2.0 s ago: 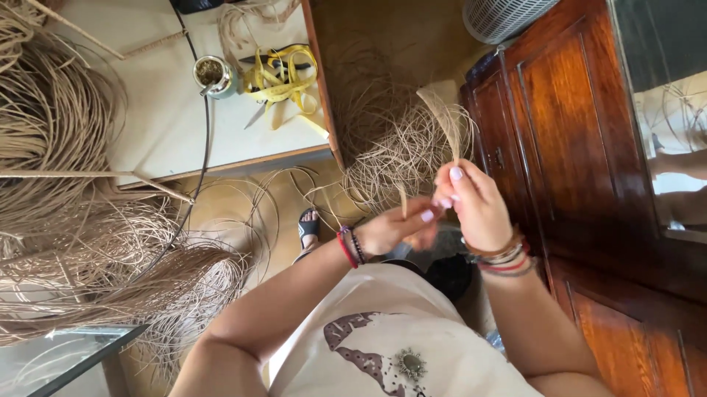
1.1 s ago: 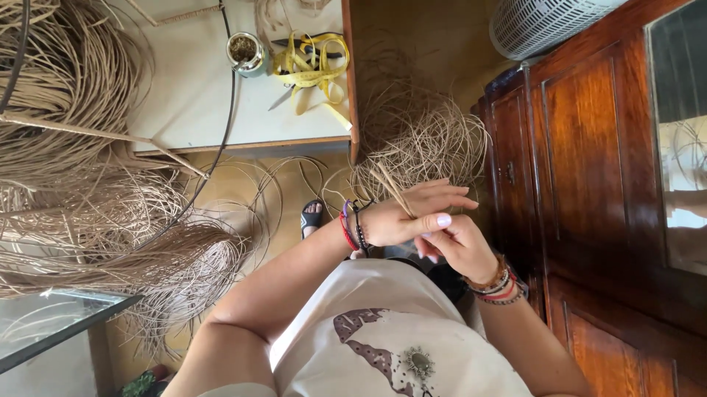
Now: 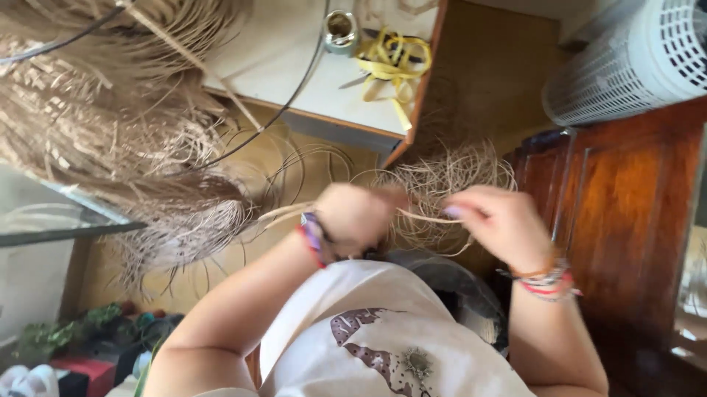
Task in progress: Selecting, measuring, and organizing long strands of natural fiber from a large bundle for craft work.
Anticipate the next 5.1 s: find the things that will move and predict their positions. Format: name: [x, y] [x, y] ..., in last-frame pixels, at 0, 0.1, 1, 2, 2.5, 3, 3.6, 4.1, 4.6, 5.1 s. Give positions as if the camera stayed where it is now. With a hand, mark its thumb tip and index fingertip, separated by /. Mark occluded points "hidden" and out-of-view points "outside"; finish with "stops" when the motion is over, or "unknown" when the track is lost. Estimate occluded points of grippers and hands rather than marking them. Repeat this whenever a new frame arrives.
long tan fiber strand: [425, 217] [427, 175] [308, 191] [230, 193] [223, 185] [220, 186] [211, 180] [188, 144] [181, 113] outside
left hand: [392, 208]/[406, 203] [343, 182]/[341, 179] [308, 234]/[272, 144] [194, 232]/[185, 193] [205, 226]/[192, 182] [197, 226]/[188, 176] [155, 186]/[167, 184] [122, 155]/[126, 144] [151, 138]/[136, 108] [195, 82]/[142, 42]
right hand: [456, 210]/[449, 203] [496, 201]/[486, 191] [345, 198]/[341, 194] [287, 175]/[287, 172] [258, 180]/[260, 175] [256, 178]/[262, 178] [257, 163]/[253, 172] [247, 136]/[255, 144] [215, 84]/[228, 97] outside

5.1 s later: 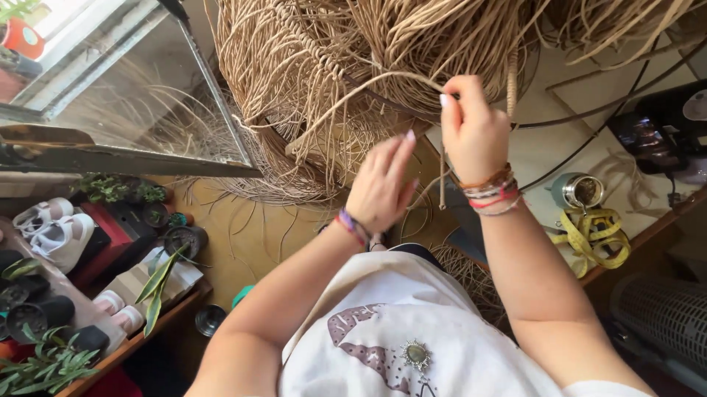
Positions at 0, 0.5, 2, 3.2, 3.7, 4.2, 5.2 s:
long tan fiber strand: [403, 75] [450, 124] [436, 157] [419, 163] stops
left hand: [415, 176]/[412, 135] [420, 160]/[414, 160] [406, 190]/[408, 208] [371, 206]/[367, 204] [406, 195]/[407, 202] [384, 220]/[372, 219] [392, 214]/[387, 217]
right hand: [450, 99]/[446, 92] [457, 154]/[457, 132] [434, 176]/[433, 179] [442, 176]/[429, 168] [430, 179]/[419, 174] stops

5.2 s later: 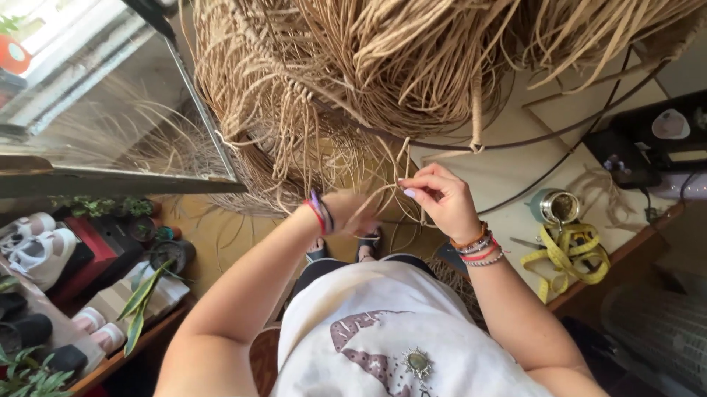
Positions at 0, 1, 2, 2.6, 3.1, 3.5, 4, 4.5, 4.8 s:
long tan fiber strand: [398, 174] [392, 170] [328, 209] [339, 195] [400, 171] [389, 168] [398, 157] [322, 122] [321, 132]
left hand: [378, 225]/[373, 228] [374, 195]/[382, 183] [307, 65]/[322, 105] [316, 59]/[330, 94] [311, 126]/[339, 162] [353, 159]/[365, 143] [392, 148]/[403, 158] [313, 109]/[339, 121] [315, 147]/[336, 164]
right hand: [409, 190]/[402, 184] [396, 189]/[397, 186] [408, 196]/[394, 199] [408, 199]/[398, 200] [399, 190]/[376, 178] [375, 190]/[362, 211] [394, 201]/[389, 188] [382, 209]/[377, 198] [353, 202]/[348, 195]

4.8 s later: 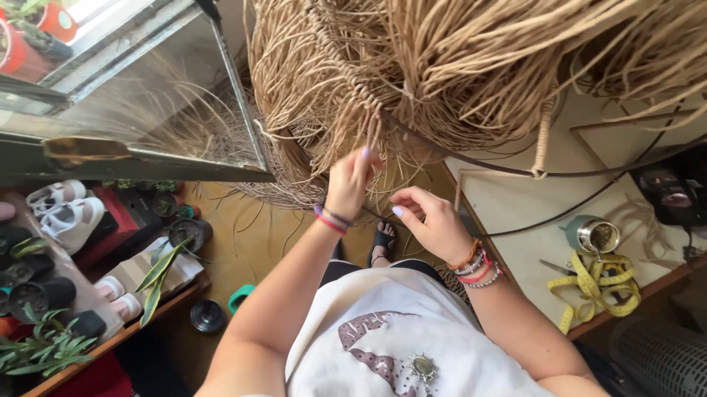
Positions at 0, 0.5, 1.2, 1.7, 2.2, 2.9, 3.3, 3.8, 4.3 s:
long tan fiber strand: [373, 135] [345, 152] hidden hidden hidden hidden hidden hidden hidden
left hand: [366, 149]/[383, 167] [313, 185]/[304, 194] [393, 263]/[378, 257] outside outside outside outside outside outside
right hand: [398, 209]/[393, 200] [377, 203]/[372, 185] [470, 300]/[472, 280] outside outside outside outside outside outside

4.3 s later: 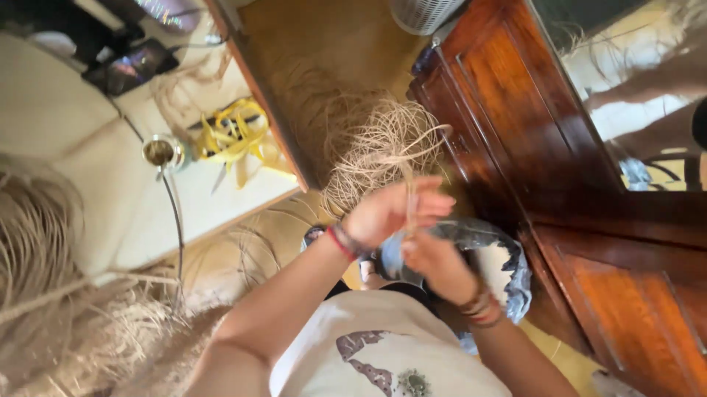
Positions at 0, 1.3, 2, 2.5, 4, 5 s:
long tan fiber strand: [411, 198] [387, 169] [371, 144] [371, 125] [366, 148] [434, 197]
left hand: [417, 194]/[437, 181] [387, 183]/[377, 194] [339, 172]/[332, 190] [339, 222]/[337, 223] [399, 222]/[397, 213] [415, 194]/[418, 175]
right hand: [422, 240]/[414, 253] [364, 208]/[375, 223] [366, 191]/[372, 188] [396, 134]/[386, 152] [392, 175]/[389, 183] [471, 203]/[464, 205]

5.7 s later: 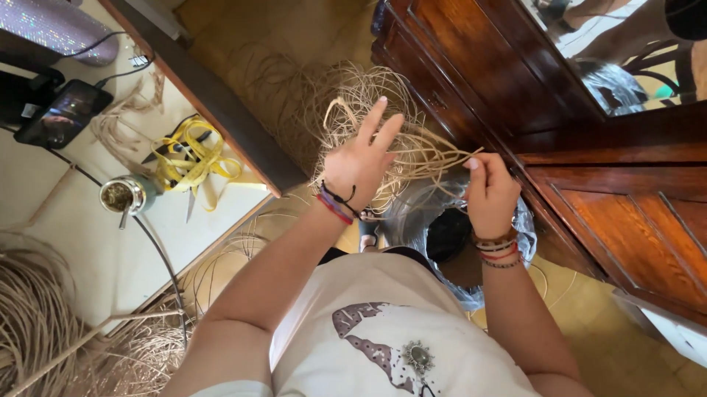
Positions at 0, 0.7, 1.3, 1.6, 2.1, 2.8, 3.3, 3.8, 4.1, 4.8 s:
long tan fiber strand: [425, 160] [426, 163] [415, 156] [407, 158] [401, 146] [411, 157] [408, 146] [368, 161] [336, 178] [203, 249]
left hand: [388, 153]/[392, 114] [413, 146]/[423, 144] [399, 160]/[404, 146] [396, 153]/[401, 147] [366, 118]/[369, 112] [400, 160]/[402, 153] [391, 141]/[388, 144] [352, 171]/[351, 164] [287, 194]/[288, 194] [241, 275]/[238, 274]
right hand: [476, 160]/[466, 167] [478, 161]/[463, 170] [441, 156]/[438, 159] [419, 158]/[428, 158] [441, 153]/[444, 152] [428, 161]/[425, 156] [420, 166]/[412, 146] [394, 159]/[379, 159] [377, 140]/[366, 145] [248, 235]/[244, 243]

